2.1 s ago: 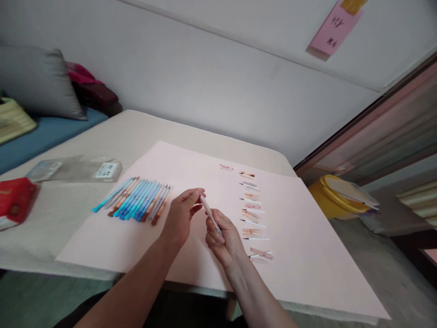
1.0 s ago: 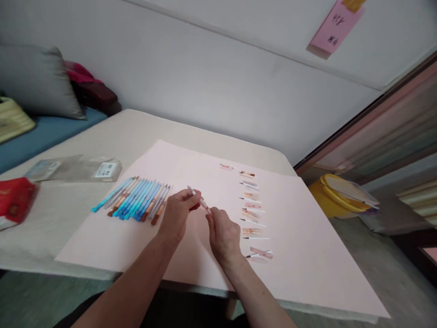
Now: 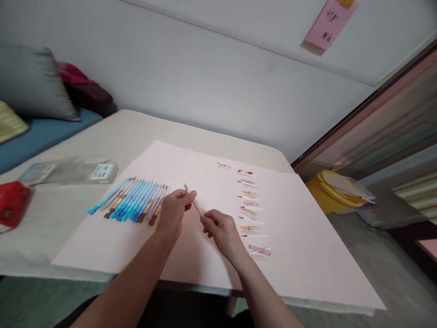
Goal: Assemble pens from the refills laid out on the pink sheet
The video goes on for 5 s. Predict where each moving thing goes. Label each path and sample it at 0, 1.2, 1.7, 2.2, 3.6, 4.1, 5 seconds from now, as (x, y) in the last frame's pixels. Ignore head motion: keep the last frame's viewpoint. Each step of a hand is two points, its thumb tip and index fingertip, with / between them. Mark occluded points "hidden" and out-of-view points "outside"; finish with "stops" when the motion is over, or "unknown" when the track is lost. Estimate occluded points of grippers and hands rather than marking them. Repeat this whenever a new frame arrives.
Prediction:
pink patterned pen: (197, 207) (200, 206) (172, 211) (164, 206) stops
translucent pen front section: hidden hidden hidden hidden (223, 165) (212, 178) (219, 172)
left hand: (196, 191)/(192, 200) (191, 196)/(192, 195) (221, 219)/(225, 229) (232, 228)/(231, 235) (228, 210)/(224, 222) stops
right hand: (204, 216)/(203, 223) (201, 216)/(200, 221) (171, 232)/(167, 232) (200, 209)/(197, 214) (229, 170)/(228, 170) (218, 180)/(219, 182) (224, 168)/(225, 169)

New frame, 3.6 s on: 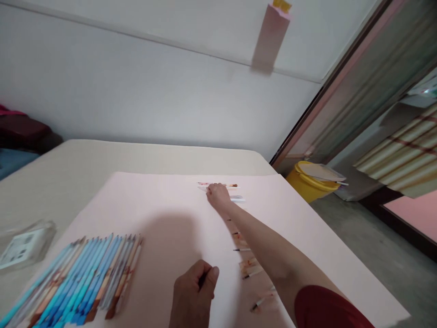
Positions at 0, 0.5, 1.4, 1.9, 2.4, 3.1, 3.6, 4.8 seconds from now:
pink pen barrel: (205, 184) (205, 184) (201, 189) (197, 200) (192, 218) stops
translucent pen front section: (203, 189) (192, 209) (198, 200) (198, 200) (198, 200) hidden hidden (174, 254)
left hand: (216, 266)/(214, 285) (215, 263)/(215, 283) (213, 263)/(211, 282) (208, 261)/(208, 280) (204, 269)/(205, 288) (205, 269)/(205, 286) (194, 263)/(194, 268) (168, 256)/(164, 250)
right hand: (211, 191)/(210, 191) (200, 208)/(203, 210) (205, 190)/(206, 190) (205, 203)/(203, 202) (208, 221)/(202, 214) (197, 198)/(201, 195) unknown

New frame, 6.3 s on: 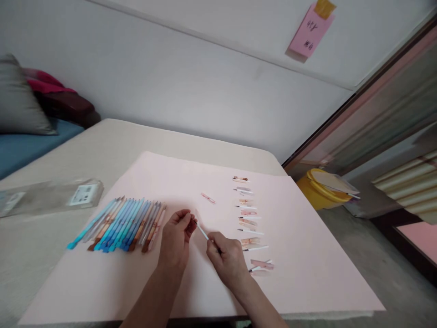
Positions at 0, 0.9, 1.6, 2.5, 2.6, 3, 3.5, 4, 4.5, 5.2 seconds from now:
translucent pen front section: (198, 219) (208, 221) (212, 227) (210, 212) (211, 207) (203, 209) (202, 210) (207, 211) (207, 210) (211, 213)
white pen refill: (206, 235) (211, 232) (213, 236) (246, 224) (243, 227) (223, 232) stops
left hand: (191, 214)/(189, 212) (207, 218)/(203, 210) (208, 226)/(210, 220) (212, 216)/(210, 221) (214, 212)/(213, 215) (207, 212)/(207, 213) (206, 214)/(208, 215) (212, 216)/(213, 217) (211, 215)/(212, 216) (214, 218)/(216, 217)
right hand: (212, 241)/(207, 245) (213, 236)/(210, 241) (214, 238)/(210, 242) (250, 229)/(244, 229) (248, 233)/(241, 233) (230, 239)/(223, 239) stops

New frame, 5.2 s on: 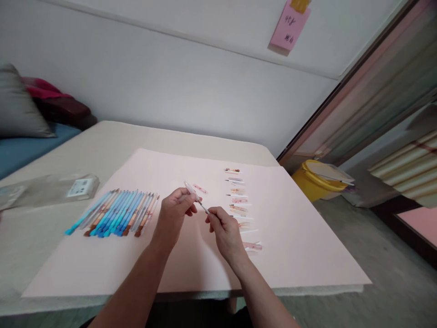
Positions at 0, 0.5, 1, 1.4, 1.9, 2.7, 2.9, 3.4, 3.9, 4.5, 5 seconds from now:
pink pen barrel: (200, 189) (200, 189) (200, 189) (200, 189) (200, 189) (191, 206) (188, 207) (193, 209) (192, 210) (192, 211) (194, 216)
translucent pen front section: (190, 190) (199, 194) (206, 200) (203, 200) (182, 200) (149, 187) (153, 188) (169, 193) (171, 194) (171, 195) (173, 201)
white pen refill: (206, 210) (208, 209) (212, 208) (213, 216) (194, 210) (165, 195) (168, 195) (178, 199) hidden hidden hidden
left hand: (195, 195)/(198, 196) (204, 201)/(205, 204) (212, 208)/(212, 212) (210, 206)/(210, 209) (190, 201)/(187, 205) (159, 187)/(156, 191) (163, 189)/(161, 193) (176, 195)/(177, 199) (176, 197)/(180, 199) (178, 199)/(180, 203) (179, 202)/(180, 206)
right hand: (212, 215)/(206, 217) (213, 214)/(208, 215) (214, 208)/(216, 206) (227, 204)/(217, 201) (214, 200)/(208, 199) (195, 208)/(193, 209) (195, 210)/(192, 210) (200, 214)/(197, 213) (199, 215)/(197, 217) (199, 213)/(194, 219) (192, 221)/(196, 222)

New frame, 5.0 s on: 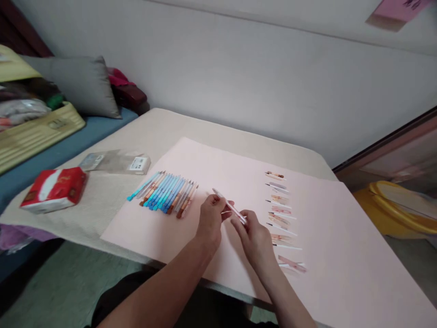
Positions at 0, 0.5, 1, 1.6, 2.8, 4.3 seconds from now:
translucent pen front section: (218, 194) (217, 197) (217, 196) (219, 193) (219, 194) (229, 200)
left hand: (227, 197)/(226, 200) (229, 200)/(228, 204) (230, 202)/(230, 205) (234, 200)/(235, 203) (230, 193)/(232, 195) (218, 190)/(215, 189)

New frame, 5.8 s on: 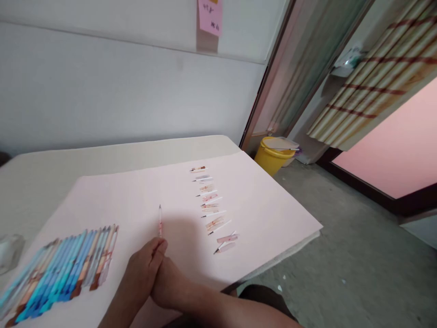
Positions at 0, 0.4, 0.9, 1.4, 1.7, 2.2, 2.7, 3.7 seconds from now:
pink patterned pen: (110, 255) (110, 255) (110, 255) (119, 243) (125, 239) (142, 228) (129, 241) (129, 245)
left hand: (165, 242)/(167, 249) (162, 243)/(164, 254) (136, 256)/(136, 245) (138, 253)/(136, 241) (120, 253)/(124, 245) (143, 237)/(143, 229) (116, 234)/(125, 232) (117, 235)/(126, 233)
right hand: (145, 285)/(136, 282) (151, 279)/(143, 272) (144, 290)/(146, 288) (148, 293)/(150, 287) (150, 288)/(153, 286) (147, 246)/(145, 252) (142, 257)/(142, 266) (142, 263)/(145, 271)

